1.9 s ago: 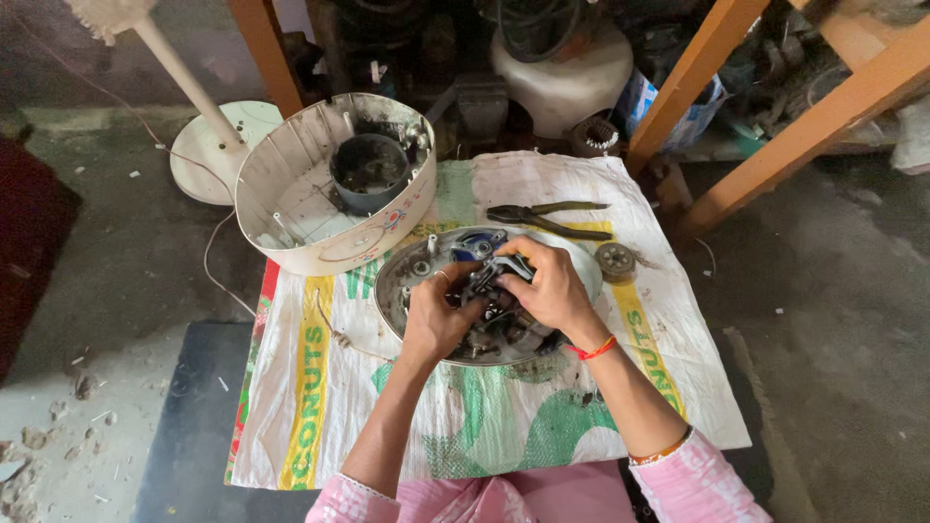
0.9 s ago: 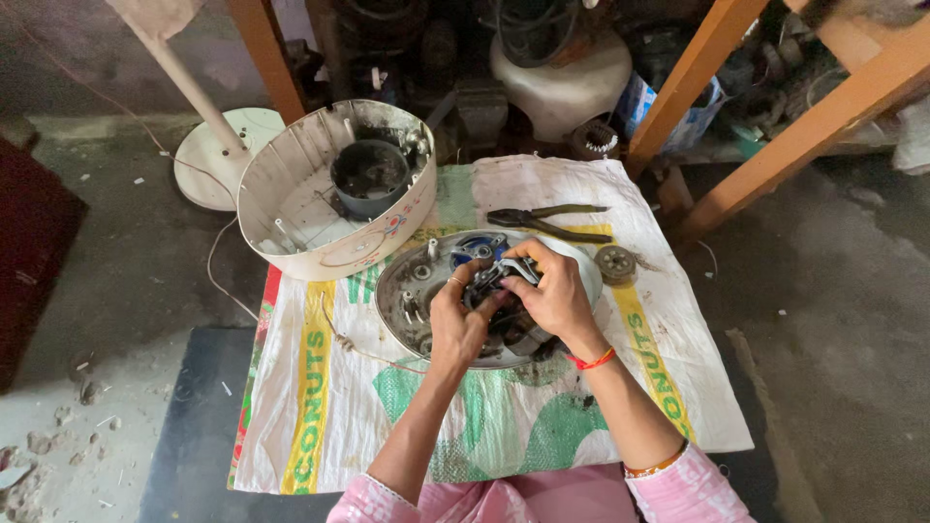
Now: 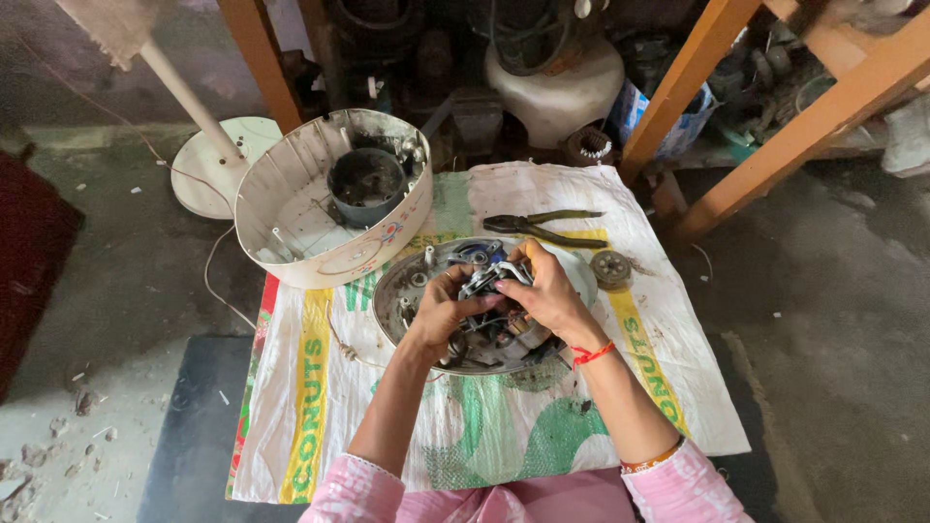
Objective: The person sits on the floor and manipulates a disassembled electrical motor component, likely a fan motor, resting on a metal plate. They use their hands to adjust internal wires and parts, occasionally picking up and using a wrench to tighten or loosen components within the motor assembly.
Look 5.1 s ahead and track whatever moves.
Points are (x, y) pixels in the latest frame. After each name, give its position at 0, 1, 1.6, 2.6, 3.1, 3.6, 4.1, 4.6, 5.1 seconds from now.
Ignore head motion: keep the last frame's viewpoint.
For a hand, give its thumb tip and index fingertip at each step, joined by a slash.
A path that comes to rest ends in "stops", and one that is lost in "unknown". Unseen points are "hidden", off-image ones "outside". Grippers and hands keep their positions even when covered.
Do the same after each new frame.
left hand: (494, 305)/(487, 277) (459, 302)/(471, 267) (459, 300)/(471, 263) (462, 307)/(472, 263) (472, 297)/(475, 269) (472, 300)/(479, 270) (479, 303)/(457, 275) (481, 309)/(465, 279) (487, 310)/(465, 283)
right hand: (498, 286)/(513, 263) (483, 285)/(487, 246) (493, 278)/(493, 276) (484, 299)/(474, 284) (495, 305)/(480, 295) (497, 300)/(482, 289) (503, 303)/(485, 293) (511, 296)/(487, 296) (515, 297)/(490, 302)

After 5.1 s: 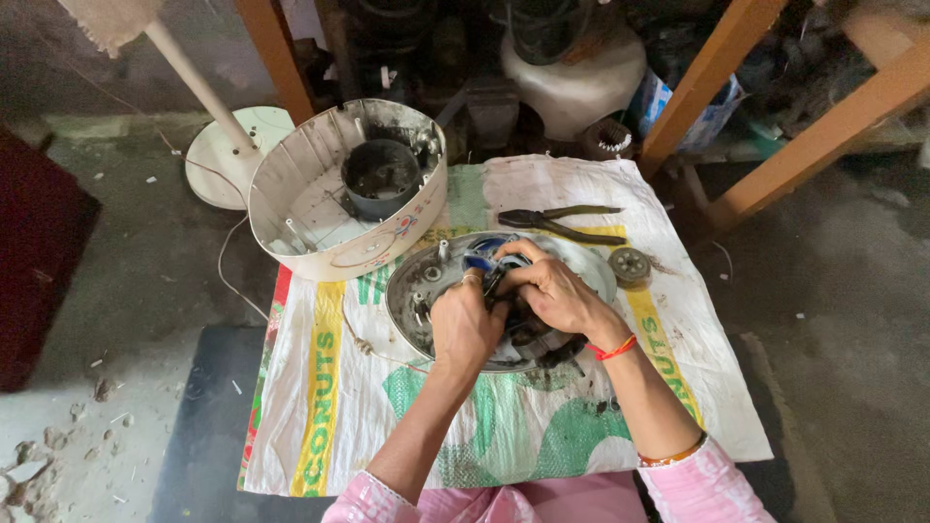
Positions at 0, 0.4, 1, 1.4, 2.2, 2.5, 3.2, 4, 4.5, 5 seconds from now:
left hand: (500, 305)/(478, 278) (495, 302)/(479, 286) (490, 301)/(478, 287) (495, 302)/(475, 280) (488, 315)/(480, 268) (487, 312)/(484, 273) (475, 300)/(475, 272) (467, 290)/(481, 262) (467, 289)/(479, 263) (476, 295)/(483, 267)
right hand: (529, 293)/(503, 297) (529, 296)/(504, 297) (511, 304)/(504, 296) (511, 300)/(506, 293) (509, 299)/(512, 292) (510, 296)/(512, 290) (510, 306)/(528, 251) (504, 300)/(540, 224) (501, 300)/(509, 282) (508, 292)/(515, 286)

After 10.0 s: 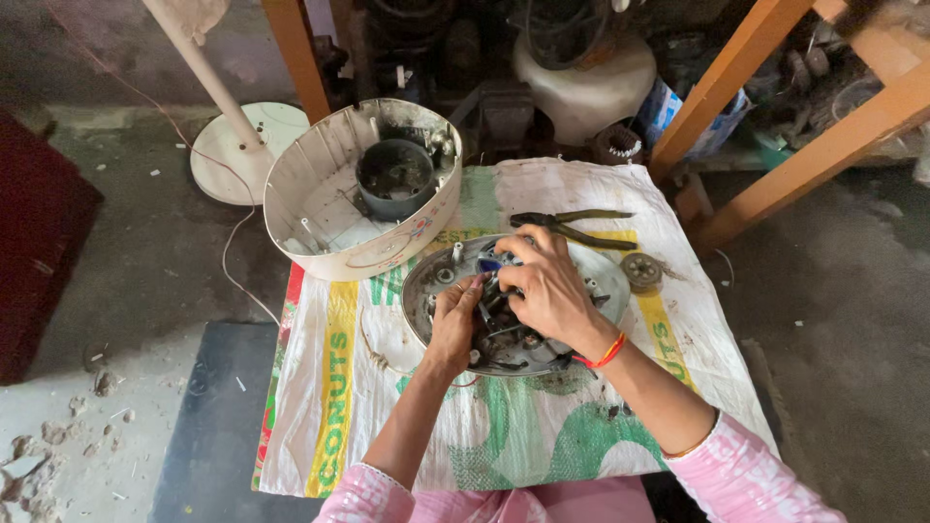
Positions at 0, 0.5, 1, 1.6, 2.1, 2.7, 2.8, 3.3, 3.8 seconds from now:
left hand: (478, 281)/(494, 281) (478, 286)/(495, 281) (501, 308)/(498, 278) (492, 315)/(497, 279) (484, 301)/(490, 275) (474, 292)/(490, 275) (477, 293)/(491, 275) (490, 295)/(499, 269) (488, 298)/(497, 273)
right hand: (516, 299)/(514, 292) (516, 299)/(512, 296) (512, 295)/(508, 292) (515, 307)/(514, 291) (516, 319)/(519, 303) (518, 311)/(518, 291) (518, 313)/(518, 293) (523, 310)/(522, 299) (515, 306)/(515, 295)

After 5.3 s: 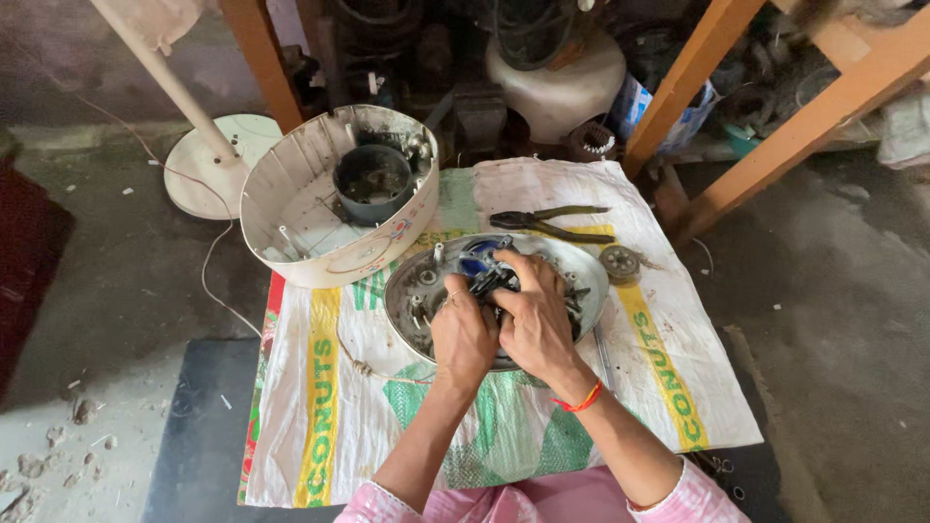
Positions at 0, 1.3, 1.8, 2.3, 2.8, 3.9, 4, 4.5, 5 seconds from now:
electric motor with silver metal bracket: (503, 304) (503, 302) (501, 302) (504, 304) (505, 304) (521, 306) stops
left hand: (483, 302)/(463, 288) (482, 300)/(468, 283) (483, 296)/(470, 288) (484, 298)/(472, 285) (487, 299)/(475, 286) (506, 299)/(490, 288) (504, 299)/(491, 282) (503, 300)/(489, 276) (506, 301)/(495, 271)
right hand: (511, 316)/(498, 309) (516, 303)/(497, 294) (514, 300)/(498, 288) (512, 315)/(496, 290) (519, 311)/(508, 285) (536, 286)/(525, 279) stops

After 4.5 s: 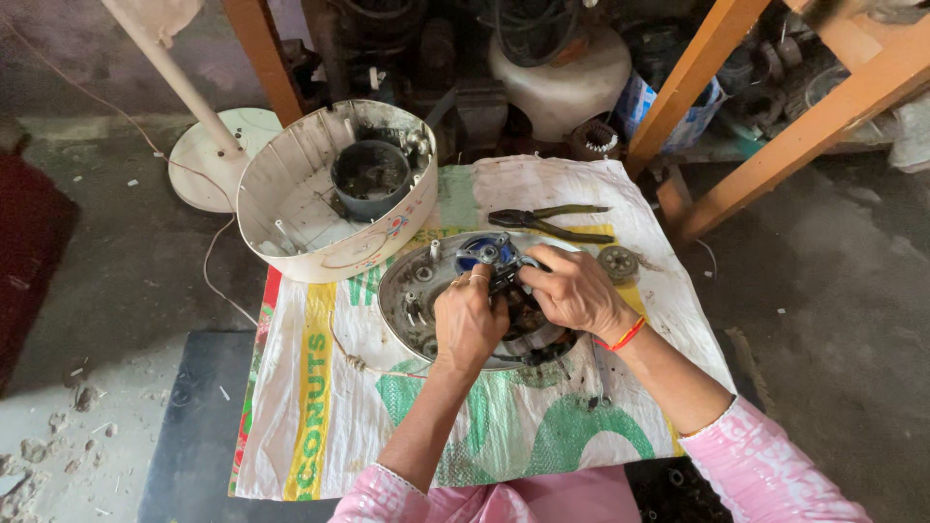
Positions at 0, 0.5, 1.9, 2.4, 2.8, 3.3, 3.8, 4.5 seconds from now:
electric motor with silver metal bracket: (519, 304) (519, 302) (511, 300) (509, 300) (509, 299) (502, 298) stops
left hand: (500, 297)/(487, 273) (504, 299)/(493, 268) (481, 278)/(487, 265) (489, 279)/(492, 269) stops
right hand: (534, 282)/(524, 278) (535, 281)/(526, 278) (515, 282)/(511, 252) (512, 276)/(516, 252) (512, 278)/(518, 257) (514, 299)/(511, 285) stops

